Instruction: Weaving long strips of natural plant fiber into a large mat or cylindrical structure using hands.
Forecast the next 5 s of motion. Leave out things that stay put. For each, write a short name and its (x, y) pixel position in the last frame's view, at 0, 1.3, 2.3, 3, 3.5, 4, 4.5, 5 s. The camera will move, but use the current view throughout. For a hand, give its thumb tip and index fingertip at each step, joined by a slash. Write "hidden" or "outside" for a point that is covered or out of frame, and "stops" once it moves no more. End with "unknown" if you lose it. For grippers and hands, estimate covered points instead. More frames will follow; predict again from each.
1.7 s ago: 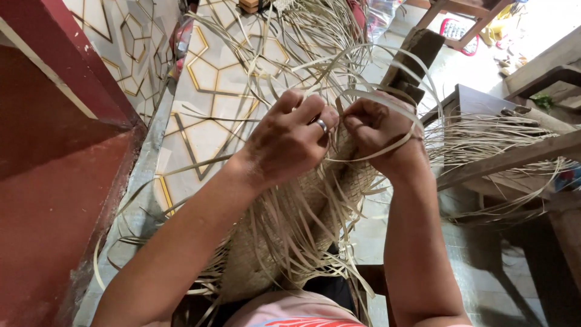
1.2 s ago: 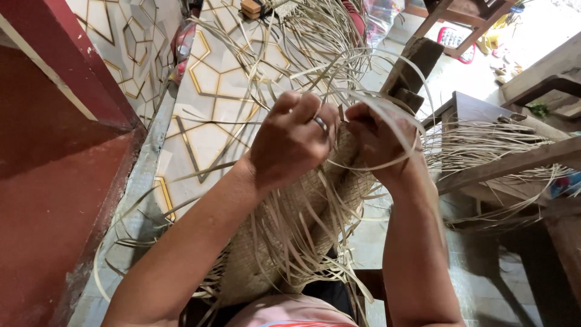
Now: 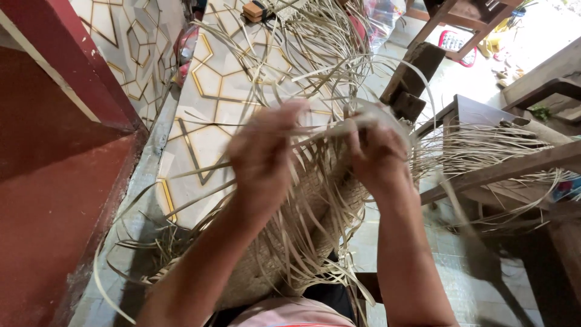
left hand: (292, 123)/(305, 114) (352, 131)/(337, 135) (319, 128)/(323, 133) (324, 129)/(332, 130) (333, 130)/(336, 128) (321, 136)/(337, 129) (330, 132)/(335, 129) (331, 134)/(330, 131)
right hand: (341, 118)/(346, 131) (350, 121)/(351, 118) (367, 138)/(360, 140) (357, 130)/(353, 131) (353, 129)/(347, 128) (331, 125)/(327, 123) (350, 146)/(344, 137) (347, 140)/(343, 141)

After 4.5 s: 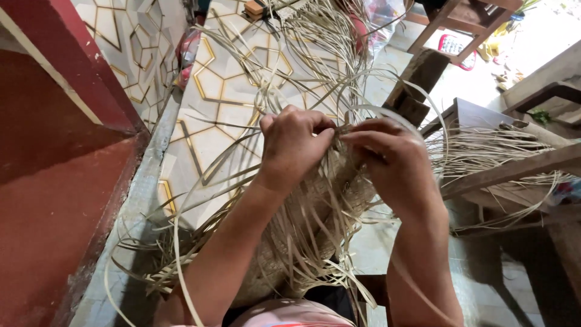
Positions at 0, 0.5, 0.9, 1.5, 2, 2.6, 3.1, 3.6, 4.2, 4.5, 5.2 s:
partly woven fiber mat with loose strips: (296, 220) (300, 223) (301, 221) (302, 224) (303, 223) (304, 222) (308, 222) (312, 222) (313, 219) (308, 217) (317, 224)
left hand: (331, 134)/(336, 131) (332, 136)/(331, 133) (340, 132)/(340, 125) (341, 140)/(346, 136) (341, 136)/(340, 136) (349, 136)/(345, 135) (354, 135)/(351, 139) (350, 130)/(349, 138) (348, 40)/(349, 51) (331, 42)/outside (362, 124)/(369, 122)
right hand: (351, 148)/(345, 139) (348, 142)/(343, 144) (355, 131)/(358, 136) (345, 162)/(356, 154) (357, 145)/(362, 154) (352, 121)/(356, 125) (377, 169)/(384, 146) (393, 183)/(386, 166) (372, 169)/(368, 126) (376, 173)/(371, 140) (418, 149)/(412, 130)

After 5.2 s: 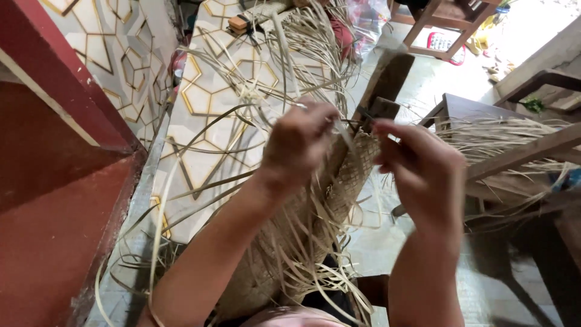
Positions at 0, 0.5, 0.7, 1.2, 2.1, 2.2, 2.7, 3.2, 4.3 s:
partly woven fiber mat with loose strips: (294, 225) (288, 222) (289, 222) (289, 218) (289, 215) (288, 215) (284, 217) (284, 217) (279, 219)
left hand: (331, 125)/(336, 123) (328, 134)/(328, 134) (319, 135)/(313, 144) (323, 116)/(326, 124) (308, 118)/(312, 124) (318, 127)/(317, 131) (309, 130)/(309, 122) (320, 137)/(312, 144) (305, 144)/(314, 140)
right hand: (384, 146)/(376, 128) (330, 130)/(324, 130) (329, 132)/(321, 130) (334, 136)/(321, 136) (328, 133)/(325, 130) (331, 132)/(325, 131) (325, 131)/(320, 130) (332, 134)/(328, 128) (318, 111)/(316, 107)

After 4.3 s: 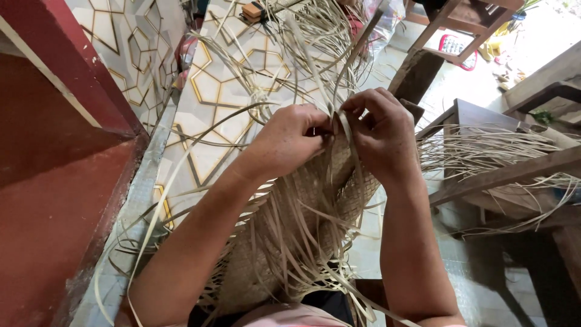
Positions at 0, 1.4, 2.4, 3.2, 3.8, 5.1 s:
left hand: (325, 146)/(335, 143) (329, 129)/(319, 138) (336, 135)/(351, 130) (342, 130)/(335, 139) (318, 145)/(330, 125) (339, 121)/(353, 114)
right hand: (343, 113)/(342, 109) (512, 126)/(533, 104) (337, 117)/(340, 106) (503, 163)/(504, 164) (362, 170)/(364, 142) (347, 146)/(365, 157)

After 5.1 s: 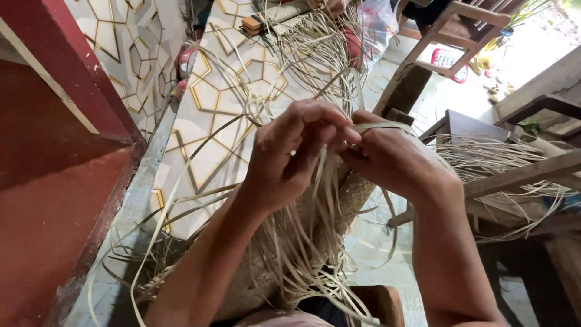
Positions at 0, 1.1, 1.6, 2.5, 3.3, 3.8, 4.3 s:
partly woven fiber mat with loose strips: (294, 225) (312, 230) (317, 227) (311, 219) (291, 236) (291, 236) (383, 214)
left hand: (329, 129)/(342, 122) (357, 152)/(361, 143) (327, 138)/(343, 142) (342, 143)/(343, 120) unknown
right hand: (339, 154)/(357, 164) (393, 128)/(388, 130) (547, 77)/(557, 83) (404, 224)/(396, 212) outside outside outside/(299, 321)

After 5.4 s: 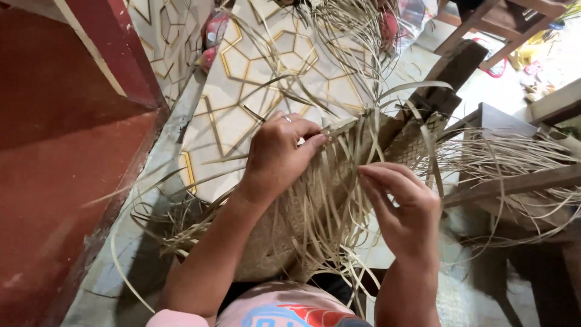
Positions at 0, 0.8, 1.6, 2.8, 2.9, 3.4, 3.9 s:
partly woven fiber mat with loose strips: (313, 200) (319, 193) (330, 194) (322, 195) stops
left hand: (327, 141)/(321, 135) (325, 129)/(322, 140) (327, 132)/(324, 146) (329, 133)/(328, 138) (329, 135)/(329, 136) (362, 130)/(340, 145) (272, 61)/(301, 67)
right hand: (359, 176)/(358, 167) (406, 137)/(414, 135) (503, 155)/(498, 153) (539, 254)/(540, 258) (559, 234)/(564, 235) (374, 146)/(374, 132) (391, 142)/(385, 138)

